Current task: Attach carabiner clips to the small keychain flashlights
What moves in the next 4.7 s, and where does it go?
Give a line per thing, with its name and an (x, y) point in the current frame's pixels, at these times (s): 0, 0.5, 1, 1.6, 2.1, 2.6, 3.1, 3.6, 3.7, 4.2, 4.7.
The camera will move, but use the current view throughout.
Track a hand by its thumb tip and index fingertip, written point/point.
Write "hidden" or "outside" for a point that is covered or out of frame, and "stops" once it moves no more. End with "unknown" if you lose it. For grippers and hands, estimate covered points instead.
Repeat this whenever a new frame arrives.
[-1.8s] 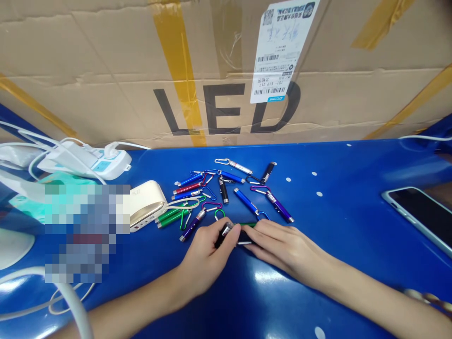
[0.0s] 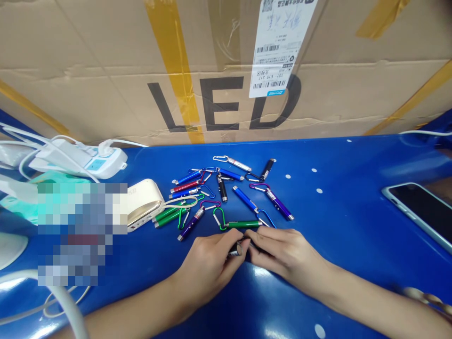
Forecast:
black keychain flashlight: (234, 250) (233, 247) (234, 254) (243, 252) (231, 243) (228, 241) (227, 239) (223, 239) (224, 239) (225, 237) (230, 242)
black carabiner clip: (249, 244) (254, 230) (252, 235) (249, 231) (253, 230) (255, 225) (253, 229) (252, 228) (253, 228) (250, 226) (248, 228)
left hand: (246, 244)/(243, 255) (246, 243)/(250, 237) (248, 246)/(244, 259) (245, 245)/(238, 250) (246, 242)/(247, 236) (249, 240)/(248, 231) (247, 238)/(244, 229) (243, 236)/(245, 227) (243, 236)/(244, 228) (242, 234)/(245, 228) (241, 240)/(245, 226)
right hand: (250, 248)/(247, 249) (255, 235)/(249, 232) (254, 239)/(246, 230) (246, 231)/(255, 259) (255, 234)/(246, 228) (256, 229)/(249, 234) (256, 232)/(243, 228) (255, 230)/(245, 227) (254, 230)/(246, 224) (255, 230)/(247, 226) (256, 233)/(246, 233)

